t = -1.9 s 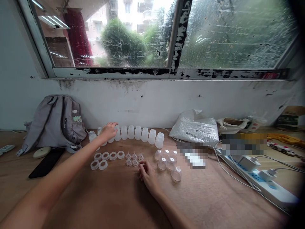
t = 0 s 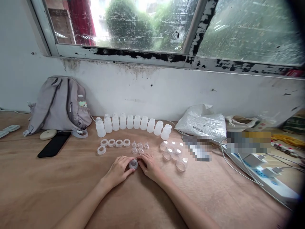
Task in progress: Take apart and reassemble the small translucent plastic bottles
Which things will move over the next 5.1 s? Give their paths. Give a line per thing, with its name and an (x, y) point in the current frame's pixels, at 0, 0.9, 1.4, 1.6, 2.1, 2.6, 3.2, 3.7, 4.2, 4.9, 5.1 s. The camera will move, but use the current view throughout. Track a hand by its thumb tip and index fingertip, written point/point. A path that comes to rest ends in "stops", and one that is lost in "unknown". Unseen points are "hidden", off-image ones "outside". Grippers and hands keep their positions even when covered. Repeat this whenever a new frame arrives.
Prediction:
white plastic screw ring: (133, 164) (135, 164) (139, 163) (140, 162) (140, 163) (140, 164) (138, 162) (131, 159) (131, 160) (133, 160) (139, 155)
clear silicone nipple: (133, 163) (134, 161) (139, 164) (140, 164) (140, 165) (140, 165) (138, 163) (135, 161) (133, 162) (137, 161) (143, 156)
left hand: (134, 170)/(136, 161) (133, 159)/(134, 161) (136, 162)/(139, 158) (138, 166)/(140, 160) (137, 167)/(139, 163) (136, 169)/(139, 163) (135, 164)/(139, 160) (130, 154)/(134, 156) (133, 156)/(132, 160) (136, 162)/(135, 156) (129, 150)/(130, 145)
right hand: (140, 162)/(136, 160) (141, 167)/(136, 160) (141, 165)/(142, 165) (141, 162)/(143, 163) (141, 164)/(143, 163) (142, 166)/(143, 163) (139, 163)/(142, 165) (137, 161)/(136, 166) (136, 163)/(135, 169) (139, 159)/(139, 164) (145, 155)/(144, 158)

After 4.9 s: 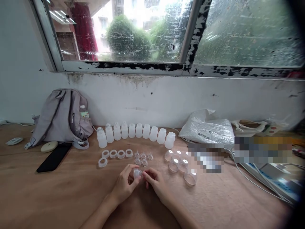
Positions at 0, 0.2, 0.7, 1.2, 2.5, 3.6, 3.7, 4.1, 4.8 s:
translucent plastic bottle body: (132, 130) (132, 130) (133, 129) (130, 142) (136, 174) (137, 178) stops
white plastic screw ring: (136, 174) (143, 167) (144, 169) (146, 168) (144, 169) (146, 173) stops
clear silicone nipple: (141, 174) (146, 168) (148, 168) (149, 166) (149, 168) (150, 172) (151, 172) (150, 172) (150, 170)
left hand: (139, 176)/(139, 168) (132, 161)/(132, 156) (133, 132)/(133, 126) (128, 147)/(129, 144) (136, 179)/(137, 167) (138, 185)/(139, 169) (139, 186)/(140, 170) (139, 186)/(139, 170) (141, 184)/(139, 171)
right hand: (143, 172)/(143, 177) (149, 167)/(148, 171) (150, 166)/(151, 168) (152, 164)/(151, 166) (152, 166)/(151, 166) (152, 167)/(155, 175) (152, 167)/(156, 177) (152, 168)/(156, 178) (152, 169)/(155, 176)

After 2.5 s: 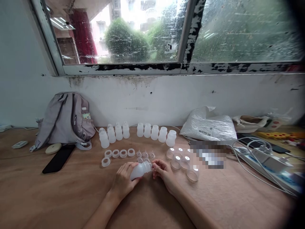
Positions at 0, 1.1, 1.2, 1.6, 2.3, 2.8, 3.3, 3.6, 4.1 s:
translucent plastic bottle body: (138, 171) (140, 175) (140, 176) (140, 176) (139, 175) (141, 185) (139, 187) (141, 186) (135, 172)
white plastic screw ring: (147, 167) (149, 171) (150, 171) (149, 171) (148, 170) (149, 172) (148, 174) (150, 174) (143, 164)
left hand: (139, 177)/(139, 165) (141, 182)/(141, 166) (142, 183)/(142, 167) (142, 183)/(142, 167) (144, 181)/(141, 168) (148, 186)/(148, 179) (147, 189)/(147, 184) (149, 190)/(149, 182) (140, 177)/(135, 162)
right hand: (154, 163)/(153, 164) (154, 164)/(157, 172) (154, 164)/(159, 173) (154, 165)/(158, 174) (154, 166)/(158, 173) (151, 175)/(147, 165) (152, 180)/(144, 164) (152, 177)/(145, 166) (171, 156)/(172, 154)

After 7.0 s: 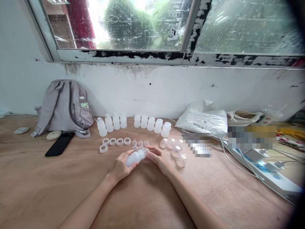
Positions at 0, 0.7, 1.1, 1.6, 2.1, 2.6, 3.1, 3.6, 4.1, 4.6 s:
translucent plastic bottle body: (133, 158) (130, 162) (131, 163) (127, 151) (125, 148) (127, 134) (131, 121) stops
white plastic screw ring: (142, 154) (140, 159) (141, 159) (130, 140) (124, 140) (126, 123) (131, 115) stops
clear silicone nipple: (145, 152) (146, 157) (146, 157) (131, 135) (124, 137) (125, 117) (127, 115) (128, 114) stops
clear plastic dome cap: (144, 153) (146, 157) (147, 157) (131, 135) (124, 137) (125, 117) (131, 111) stops
left hand: (136, 163)/(135, 151) (135, 164)/(135, 157) (136, 165)/(135, 157) (126, 152)/(129, 146) (127, 152)/(122, 144) (130, 127)/(127, 121) (135, 116)/(133, 111) (134, 115)/(131, 111) (128, 134)/(129, 132) (115, 152)/(119, 149)
right hand: (149, 153)/(147, 147) (150, 151)/(141, 157) (150, 152)/(143, 158) (153, 145)/(145, 148) (152, 146)/(146, 148) (151, 147)/(146, 150) (151, 148)/(145, 151) (151, 147)/(145, 150) (153, 148)/(150, 152) (144, 154)/(141, 154)

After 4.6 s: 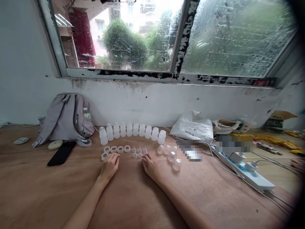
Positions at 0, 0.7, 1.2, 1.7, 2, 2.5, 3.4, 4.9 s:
white plastic screw ring: (105, 156) (116, 157) (136, 157) (135, 164) (136, 165) (138, 163) (141, 162) (142, 164)
clear silicone nipple: (140, 155) (135, 163) (136, 167) (135, 164) (136, 165) (136, 160) (140, 164) (141, 166)
left hand: (117, 159)/(121, 156) (118, 157)/(117, 152) (137, 161)/(136, 154) (138, 167)/(138, 160) (140, 169)/(139, 163) (135, 158)/(135, 161) (140, 165)/(140, 162) (139, 166)/(140, 163)
right hand: (144, 159)/(141, 160) (140, 168)/(134, 164) (146, 162)/(140, 162) (147, 161)/(142, 159) (147, 161)/(142, 160) (145, 159)/(141, 159) (143, 163)/(144, 163) (143, 165)/(143, 164)

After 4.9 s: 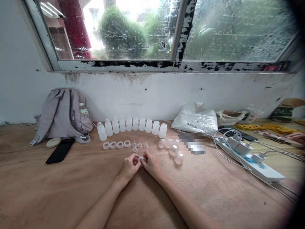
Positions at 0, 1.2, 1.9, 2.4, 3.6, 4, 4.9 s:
translucent plastic bottle body: (136, 124) (136, 124) (136, 124) (135, 126) (143, 160) stops
white plastic screw ring: (142, 160) (137, 158) (128, 153) (128, 153) (135, 157) stops
clear silicone nipple: (142, 161) (135, 155) (126, 155) (125, 154) (131, 155) stops
left hand: (140, 161)/(141, 158) (135, 153)/(136, 155) (125, 148)/(128, 150) (125, 148)/(128, 148) (134, 153)/(132, 155) stops
right hand: (143, 159)/(144, 159) (143, 160)/(140, 156) (140, 135)/(138, 127) (137, 127)/(137, 126) (146, 164)/(141, 153) stops

